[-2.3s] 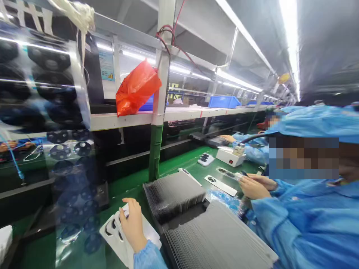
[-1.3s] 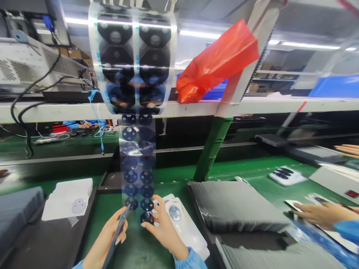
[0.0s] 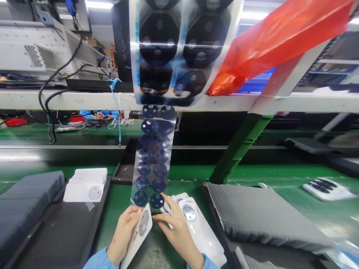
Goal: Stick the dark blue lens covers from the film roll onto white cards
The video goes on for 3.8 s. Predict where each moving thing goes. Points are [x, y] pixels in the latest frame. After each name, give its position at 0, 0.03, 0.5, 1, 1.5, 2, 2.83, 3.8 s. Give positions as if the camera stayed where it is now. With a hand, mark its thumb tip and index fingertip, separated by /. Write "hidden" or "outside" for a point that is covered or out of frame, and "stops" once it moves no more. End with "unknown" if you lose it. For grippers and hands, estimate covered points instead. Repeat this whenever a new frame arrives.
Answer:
white card: [137, 235] [136, 235] [134, 231] [147, 234] [147, 234] [148, 236] stops
dark blue round lens cover: hidden hidden [159, 226] [152, 217] stops
left hand: [142, 211]/[143, 213] [142, 210]/[142, 212] [135, 205]/[130, 200] [142, 213]/[145, 211] [144, 214]/[145, 215] [146, 215]/[147, 216] [147, 216]/[147, 218] [150, 219]/[151, 217]
right hand: [160, 217]/[153, 218] [159, 218]/[152, 219] [163, 222]/[166, 223] [156, 215]/[159, 214] stops

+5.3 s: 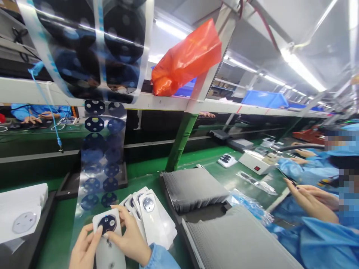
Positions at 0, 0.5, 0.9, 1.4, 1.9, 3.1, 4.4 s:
clear film strip of dark blue lens covers: [102, 155] [102, 155] [102, 155] [102, 155] [102, 155] [106, 155] [110, 159]
white card: [110, 247] [132, 229] [141, 228] stops
dark blue round lens cover: [107, 225] [131, 206] [141, 211] stops
white card: [8, 224] [8, 224] [8, 224] outside outside outside [76, 262]
dark blue round lens cover: hidden hidden hidden hidden hidden [93, 216] [111, 217]
left hand: [105, 229]/[99, 226] [97, 231]/[94, 224] [21, 235]/[25, 222] [9, 243]/[12, 224] [11, 228]/[11, 216] [77, 238]/[82, 237] [80, 231]/[90, 225]
right hand: [108, 235]/[111, 208] [138, 200]/[136, 190] [151, 197]/[154, 189] [135, 206]/[137, 194] [133, 207]/[134, 196] [99, 212]/[92, 213] [109, 205]/[117, 194]

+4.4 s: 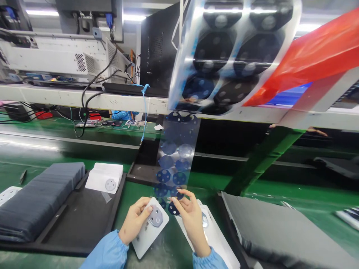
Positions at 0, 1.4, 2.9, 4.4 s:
white card: [149, 228] [149, 233] [166, 232] [165, 230]
dark blue round lens cover: [174, 208] [171, 218] [166, 215] [164, 212]
left hand: [153, 206]/[156, 206] [157, 211]/[159, 201] [162, 213]/[157, 210] [161, 211]/[157, 208]
right hand: [174, 197]/[179, 191] [165, 216]/[168, 221] [166, 209]/[168, 211] [168, 211]/[172, 214]

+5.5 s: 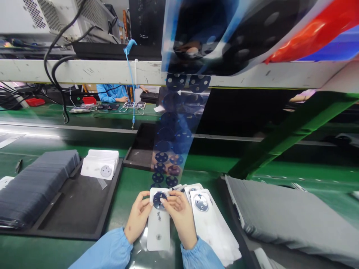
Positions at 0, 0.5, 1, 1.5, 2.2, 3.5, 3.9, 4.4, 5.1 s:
white card: [159, 219] [158, 220] [159, 220] [159, 221] [158, 222] [162, 218] [164, 220] [165, 225] [164, 221]
left hand: [156, 200]/[153, 195] [155, 200]/[153, 195] [155, 201]/[153, 196] [156, 201]/[154, 196] [156, 201]/[154, 197] [156, 202]/[150, 194] [160, 207]/[153, 199] [163, 211]/[156, 203] [158, 203]/[155, 198]
right hand: [163, 199]/[169, 194] [163, 199]/[169, 194] [163, 198]/[169, 195] [163, 198]/[168, 195] [162, 199]/[168, 195] [161, 200]/[161, 198] [164, 197]/[163, 201] [164, 198]/[162, 198] [156, 217]/[167, 190]

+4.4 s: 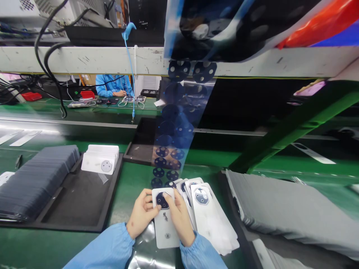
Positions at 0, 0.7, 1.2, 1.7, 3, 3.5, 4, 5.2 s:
clear film strip of dark blue lens covers: [176, 126] [176, 126] [176, 126] [176, 126] [176, 126] [176, 126] [176, 126] [180, 135]
white card: [166, 218] [165, 214] [171, 232] [171, 243] [208, 214] stops
dark blue round lens cover: [163, 200] [160, 194] [167, 208] [167, 221] [204, 195] [201, 195] stops
white card: [98, 164] [98, 164] [98, 164] [98, 164] [98, 164] [97, 165] [98, 166] [145, 214]
left hand: [164, 205]/[156, 197] [159, 198]/[156, 193] [166, 212]/[161, 205] [168, 211]/[167, 208] [104, 173]/[103, 164] [100, 170]/[101, 159] [106, 163]/[106, 162] [152, 193]/[153, 197]
right hand: [165, 192]/[163, 192] [157, 211]/[167, 184] [160, 222]/[168, 199] [162, 234]/[185, 218] [199, 204]/[209, 189] [194, 197]/[204, 182] [178, 199]/[174, 180] [163, 206]/[162, 197]

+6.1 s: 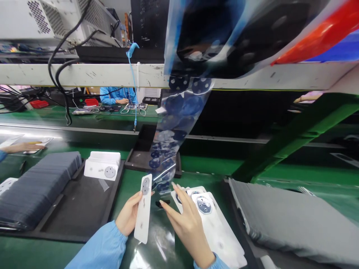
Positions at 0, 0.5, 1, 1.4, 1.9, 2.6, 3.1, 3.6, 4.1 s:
white card: [144, 208] [150, 205] [162, 222] [163, 226] [163, 227] [163, 227] [163, 227] [165, 227] [166, 226]
dark blue round lens cover: [163, 203] [175, 199] [166, 206] stops
left hand: [146, 192]/[149, 191] [147, 196]/[145, 195] [160, 209]/[158, 207] [161, 211]/[160, 208] stops
right hand: [173, 207]/[162, 203] [175, 203]/[177, 194] [167, 205]/[170, 207] [167, 206]/[169, 208] [167, 206]/[169, 209] [166, 205]/[169, 208] [166, 206]/[169, 207] [165, 206]/[169, 208] [165, 208]/[170, 202]

